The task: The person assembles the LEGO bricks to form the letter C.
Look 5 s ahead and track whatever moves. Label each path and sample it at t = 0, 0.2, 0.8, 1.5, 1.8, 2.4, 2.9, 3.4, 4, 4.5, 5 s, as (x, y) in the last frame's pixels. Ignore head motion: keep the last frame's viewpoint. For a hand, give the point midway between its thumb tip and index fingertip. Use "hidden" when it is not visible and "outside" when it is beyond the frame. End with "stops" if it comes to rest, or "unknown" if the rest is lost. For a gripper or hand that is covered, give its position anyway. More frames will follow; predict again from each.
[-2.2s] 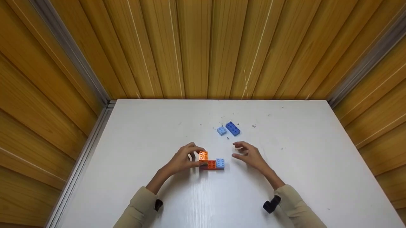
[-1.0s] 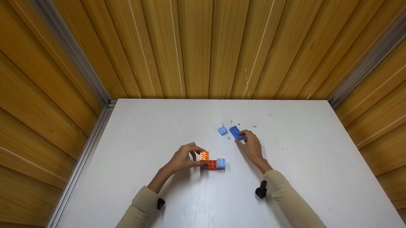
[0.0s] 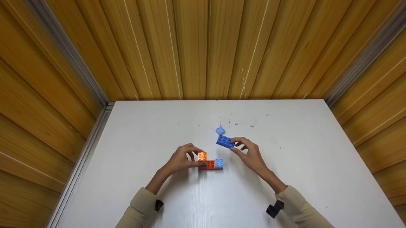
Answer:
multicolored LEGO assembly: (208, 163) (208, 163) (208, 163) (208, 163) (208, 163) (208, 163) (208, 163) (208, 164) (198, 162) stops
long blue LEGO brick: (225, 142) (218, 147) (211, 154) (209, 154) (210, 154) (211, 154) (211, 154) (211, 154) (201, 152) stops
left hand: (206, 161) (206, 161) (206, 160) (206, 160) (206, 160) (206, 160) (208, 160) (208, 157) (199, 155) stops
right hand: (234, 148) (228, 152) (218, 158) (217, 157) (219, 156) (216, 159) (216, 158) (225, 154) (232, 148) (229, 135) (223, 131)

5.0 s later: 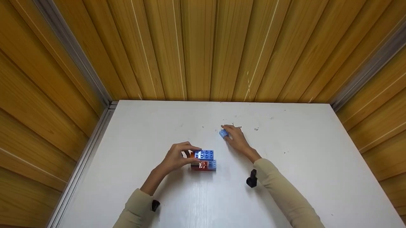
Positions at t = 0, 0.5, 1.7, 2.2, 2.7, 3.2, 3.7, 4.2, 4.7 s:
small light blue LEGO brick: (224, 133) (226, 138) (220, 154) stops
right hand: (227, 134) (228, 140) (222, 157) (220, 159) (218, 159) (217, 160) (217, 158) (218, 157) (220, 160)

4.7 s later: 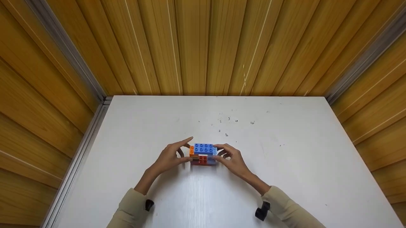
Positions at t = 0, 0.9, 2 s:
left hand: (196, 151) (200, 161) (204, 162)
right hand: (216, 154) (220, 153) (224, 162)

